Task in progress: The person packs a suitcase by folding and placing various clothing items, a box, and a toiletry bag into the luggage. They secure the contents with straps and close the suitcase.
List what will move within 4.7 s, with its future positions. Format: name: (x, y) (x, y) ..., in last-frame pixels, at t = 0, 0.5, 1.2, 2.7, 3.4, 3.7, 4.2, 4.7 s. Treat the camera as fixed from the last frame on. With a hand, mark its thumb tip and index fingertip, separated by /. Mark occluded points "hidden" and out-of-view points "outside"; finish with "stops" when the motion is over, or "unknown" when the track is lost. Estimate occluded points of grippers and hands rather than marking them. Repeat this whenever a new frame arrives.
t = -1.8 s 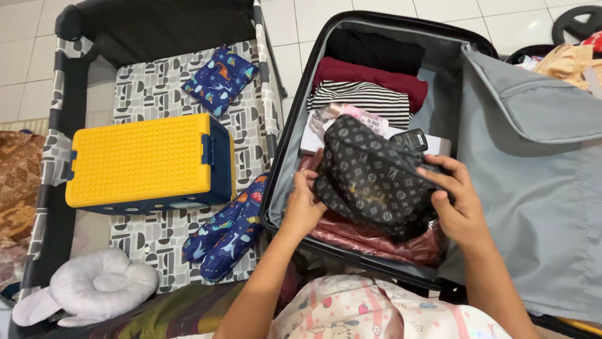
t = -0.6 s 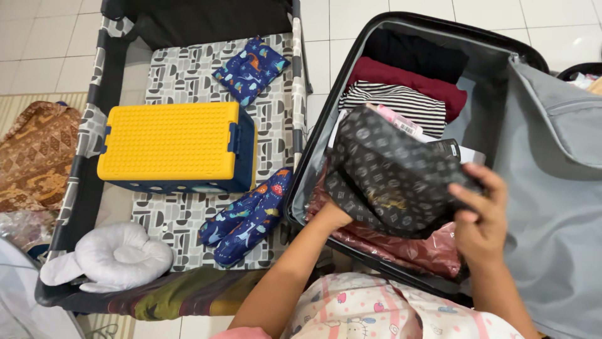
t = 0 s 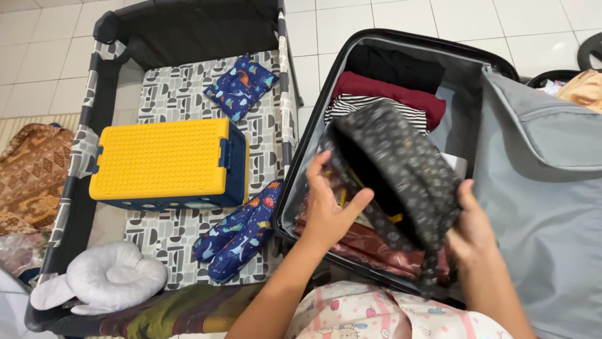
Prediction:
black monogram toiletry bag: (393, 177) (375, 210) (367, 246) (359, 251) (346, 248) (348, 243) (352, 238) (324, 224)
white toothpaste box: hidden (401, 164) (401, 164) (357, 234) (279, 208) stops
pink floral sachet: hidden hidden (385, 199) (385, 199) (372, 204) (375, 202) (336, 239) (318, 213)
left hand: (367, 194)/(328, 153) (345, 202)/(345, 181) (367, 266)/(335, 259) (323, 232)/(361, 217) (293, 242)/(327, 231) (314, 261)/(334, 201) (324, 262)/(342, 192) (300, 249)/(290, 192)
right hand: (470, 178)/(435, 176) (437, 191)/(409, 195) (413, 249)/(392, 219) (379, 252)/(377, 232) (387, 215)/(373, 190) (387, 223)/(386, 199) (355, 257)/(345, 235) (383, 232)/(383, 214)

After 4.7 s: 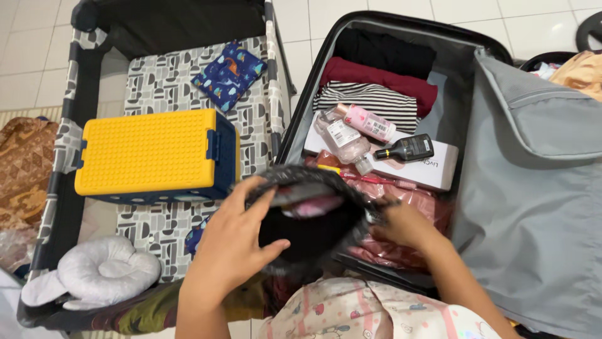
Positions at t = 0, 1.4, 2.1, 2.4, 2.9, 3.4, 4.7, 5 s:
black monogram toiletry bag: (309, 218) (276, 208) (274, 205) (278, 205) (289, 207) (286, 206) (283, 204) (282, 203)
small bottle with yellow label: (328, 165) (323, 168) (269, 230) (277, 200) stops
pink toothbrush: (384, 181) (384, 181) (384, 181) (384, 181) (350, 177) (265, 215) hidden (267, 216)
clear plastic bottle: (344, 138) (344, 138) (344, 138) (344, 138) (344, 138) (344, 138) (278, 204) (266, 193)
left hand: (285, 245)/(272, 187) (260, 240)/(228, 168) (247, 219)/(257, 181) (239, 213)/(245, 175) (245, 213)/(248, 172) (250, 211)/(260, 174) (243, 204)/(259, 172) (245, 206)/(261, 173)
right hand: (375, 222)/(374, 205) (345, 191)/(342, 184) (287, 234)/(286, 198) (315, 202)/(308, 189) (384, 187)/(381, 178) (311, 216)/(293, 196) (329, 210)/(312, 183) (312, 188)/(287, 166)

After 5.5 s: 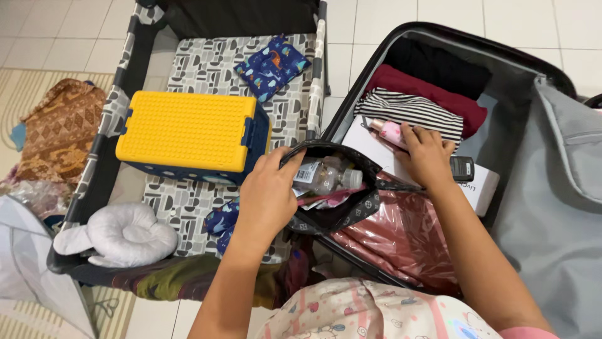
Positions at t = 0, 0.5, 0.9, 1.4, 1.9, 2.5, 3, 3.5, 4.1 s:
black monogram toiletry bag: (329, 188) (324, 187) (325, 188) (330, 188) (330, 184) (329, 183) (335, 184) (405, 201) (415, 212)
pink bottle with rose-gold cap: (390, 132) (338, 190) (325, 203) (432, 237) stops
black bottle with gold band: (454, 169) (454, 169) (454, 169) (441, 170) (407, 157) (314, 177) (314, 177) (314, 177) hidden
left hand: (283, 183)/(302, 149) (286, 185)/(299, 151) (279, 186)/(299, 153) (280, 185)/(300, 153) (281, 194)/(300, 149) (275, 189)/(295, 150) (286, 187)/(304, 145) (324, 198)/(356, 156) (398, 226)/(381, 227)
right hand: (398, 155)/(405, 125) (352, 212)/(339, 176) (342, 213)/(322, 187) (435, 177)/(432, 158) (428, 158)/(433, 141) (372, 170)/(384, 145) (389, 188)/(394, 165) (541, 200)/(533, 193) (458, 217)/(453, 189)

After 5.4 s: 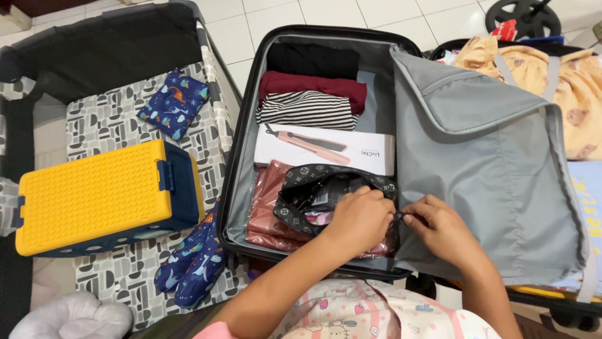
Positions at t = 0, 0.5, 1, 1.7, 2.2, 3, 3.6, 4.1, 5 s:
black monogram toiletry bag: (331, 198) (206, 275) (160, 324) outside hidden (124, 268) (306, 202) (332, 185) (389, 12)
left hand: (391, 215)/(388, 213) (289, 196)/(284, 185) (279, 203)/(277, 202) (283, 210)/(281, 213) (293, 241)/(283, 202) (283, 231)/(276, 225) (342, 227)/(341, 178) (346, 234)/(344, 164) (315, 189)/(302, 155)
right hand: (406, 219)/(404, 211) (328, 195)/(323, 182) (282, 213)/(274, 198) (292, 225)/(288, 209) (289, 226)/(281, 214) (351, 202)/(349, 190) (400, 188)/(402, 183) (390, 185)/(395, 175) (349, 222)/(363, 173)

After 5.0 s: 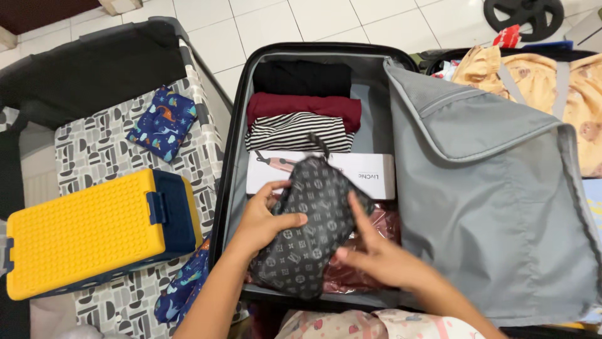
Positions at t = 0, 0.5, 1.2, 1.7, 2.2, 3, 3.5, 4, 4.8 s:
black monogram toiletry bag: hidden (354, 94) (380, 88) (385, 83) (362, 91) (315, 143) stops
gray suitcase divider flap: (489, 193) (489, 193) (489, 193) (489, 193) (489, 193) (483, 192) (323, 189) (318, 188) (324, 183)
left hand: (304, 219)/(289, 181) (311, 107)/(330, 82) (360, 135)/(352, 95) (366, 146)/(352, 106) (351, 146)/(345, 118) (322, 207)/(323, 191) (251, 200)/(263, 188) (239, 224)/(225, 203) (254, 172)/(247, 164)
right hand: (342, 254)/(355, 196) (386, 146)/(400, 104) (382, 159)/(379, 144) (381, 147)/(372, 139) (381, 145)/(377, 133) (550, 206)/(534, 201) (334, 226)/(320, 211) (353, 292)/(350, 280) (346, 262)/(338, 257)

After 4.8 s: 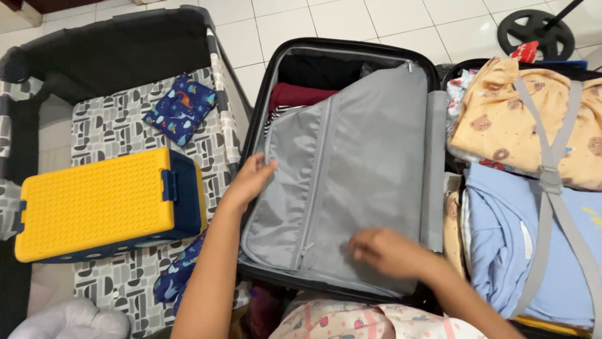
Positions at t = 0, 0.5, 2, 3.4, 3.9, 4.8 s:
gray suitcase divider flap: (340, 179) (352, 168) (355, 128) (349, 144) (353, 170) (343, 193)
left hand: (272, 163)/(264, 156) (307, 101)/(303, 85) (334, 114)/(329, 93) (253, 187)/(261, 173) (243, 244)/(253, 227) (242, 249)/(253, 237)
right hand: (359, 255)/(351, 250) (417, 98)/(419, 91) (340, 50)/(343, 49) (273, 197)/(265, 191) (265, 249)/(257, 243) (266, 254)/(259, 246)

